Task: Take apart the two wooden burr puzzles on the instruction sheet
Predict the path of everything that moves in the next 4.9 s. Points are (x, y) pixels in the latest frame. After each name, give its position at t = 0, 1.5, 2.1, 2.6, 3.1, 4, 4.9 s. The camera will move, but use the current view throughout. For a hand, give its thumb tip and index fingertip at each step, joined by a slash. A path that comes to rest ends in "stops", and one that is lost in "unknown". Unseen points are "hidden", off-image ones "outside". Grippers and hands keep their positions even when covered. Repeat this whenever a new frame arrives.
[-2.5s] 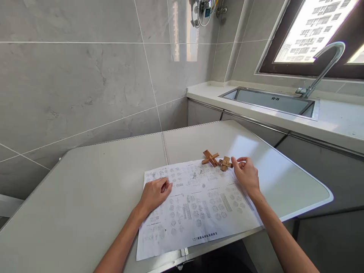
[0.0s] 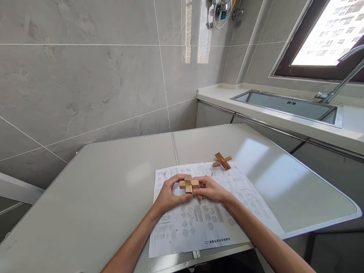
light wooden block burr puzzle: (189, 184) (185, 177) (187, 174) (186, 171) (183, 173) (168, 171) (170, 174)
light notched wooden puzzle piece: hidden hidden hidden (190, 169) (189, 170) (185, 176) (189, 175)
left hand: (192, 196)/(192, 181) (191, 186)/(185, 174) (187, 184)/(181, 172) (177, 180)/(171, 170) (181, 180)/(181, 173) (163, 171)/(160, 177) (175, 181)/(169, 166)
right hand: (190, 193)/(193, 193) (191, 179)/(188, 177) (193, 176)/(190, 172) (193, 175)/(190, 171) (192, 176)/(190, 172) (191, 179)/(191, 177) (193, 178)/(197, 178)

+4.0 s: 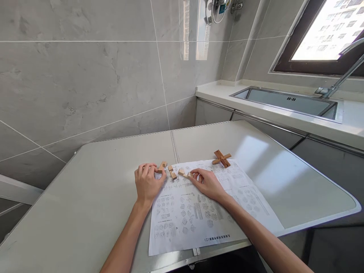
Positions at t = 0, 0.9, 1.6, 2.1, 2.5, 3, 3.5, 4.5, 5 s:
light wooden block burr puzzle: (167, 169) (169, 173) (177, 178) (179, 179) (167, 172) stops
left hand: (162, 170)/(159, 175) (174, 180)/(168, 164) (184, 186)/(181, 169) (186, 185)/(183, 170) (174, 175)/(168, 164) (173, 176)/(167, 165) (174, 175)/(167, 164) (189, 189)/(190, 186) (188, 188)/(190, 187)
right hand: (191, 177)/(190, 176) (193, 176)/(196, 176) (188, 181)/(190, 179) (188, 182)/(185, 178) (190, 178)/(187, 178) (191, 178)/(188, 180) (191, 178)/(189, 181) (210, 155)/(203, 164) (226, 152)/(217, 160)

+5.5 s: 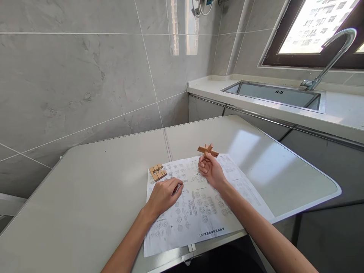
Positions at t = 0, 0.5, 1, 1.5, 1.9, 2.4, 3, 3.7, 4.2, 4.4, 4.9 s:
brown wooden cross burr puzzle: (208, 152) (188, 162) (184, 183) (181, 179) (181, 179) (180, 179) (181, 177) (181, 179) (181, 178) (179, 177) (172, 172)
left hand: (182, 186)/(183, 187) (178, 178)/(175, 173) (188, 205)/(187, 173) (190, 197)/(180, 167) (191, 198)/(180, 167) (189, 196)/(179, 167) (190, 190)/(179, 166) (187, 187)/(178, 166) (183, 185)/(179, 166) (182, 183)/(176, 165) (181, 180)/(170, 168)
right hand: (205, 151)/(202, 161) (190, 170)/(194, 181) (193, 189)/(203, 197) (187, 176)/(195, 189) (187, 176)/(196, 188) (186, 174)/(190, 188) (185, 176)/(185, 175) (184, 189)/(181, 163) (181, 191)/(183, 162) (183, 185)/(186, 160) (186, 176)/(193, 157)

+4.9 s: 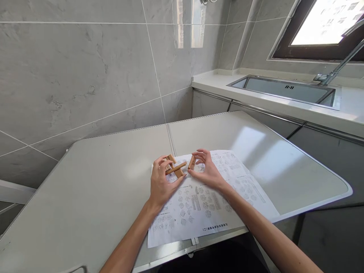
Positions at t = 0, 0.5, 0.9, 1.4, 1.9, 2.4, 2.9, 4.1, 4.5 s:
brown wooden cross burr puzzle: (176, 167) (176, 168) (178, 168) (179, 169) (179, 168) (179, 169) (184, 171) stops
brown slotted wooden slat: (176, 168) (178, 168) (179, 168) (181, 171) (181, 175) (181, 176) (190, 173) stops
left hand: (184, 174)/(174, 162) (185, 175)/(178, 167) (186, 176)/(179, 168) (188, 178)/(182, 170) (189, 178)/(178, 164) (187, 177)/(181, 162) (184, 177)/(187, 166) (176, 173)/(185, 166) (178, 174)/(186, 167)
right hand: (189, 171)/(197, 152) (188, 178)/(189, 158) (188, 176)/(185, 160) (189, 170)/(187, 167) (189, 171)/(187, 171) (189, 172)/(189, 173) (195, 162)/(191, 166) (194, 165)/(191, 167) (191, 176)/(192, 171)

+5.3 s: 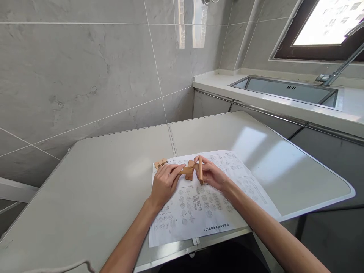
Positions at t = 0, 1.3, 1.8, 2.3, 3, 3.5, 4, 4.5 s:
brown wooden cross burr puzzle: (187, 171) (181, 173) (180, 173) (180, 173) (179, 175) (176, 176) (170, 177) (167, 177)
brown notched wooden slat: (190, 170) (190, 170) (189, 172) (187, 173) (186, 173) (183, 178) (177, 181) (173, 181)
brown slotted wooden slat: (201, 171) (197, 170) (196, 171) (194, 174) (192, 175) (190, 178) (184, 182) (180, 183)
left hand: (180, 173)/(185, 166) (181, 175)/(179, 171) (180, 174)/(178, 172) (179, 174)/(178, 172) (176, 170)/(176, 173) (168, 165)/(169, 164) (158, 160)/(163, 160) (154, 158)/(161, 159)
right hand: (198, 168)/(195, 164) (199, 167)/(197, 161) (198, 167)/(193, 161) (197, 166)/(193, 163) (195, 167)/(190, 165) (192, 171)/(187, 169) (187, 177)/(181, 173) (189, 175)/(184, 176)

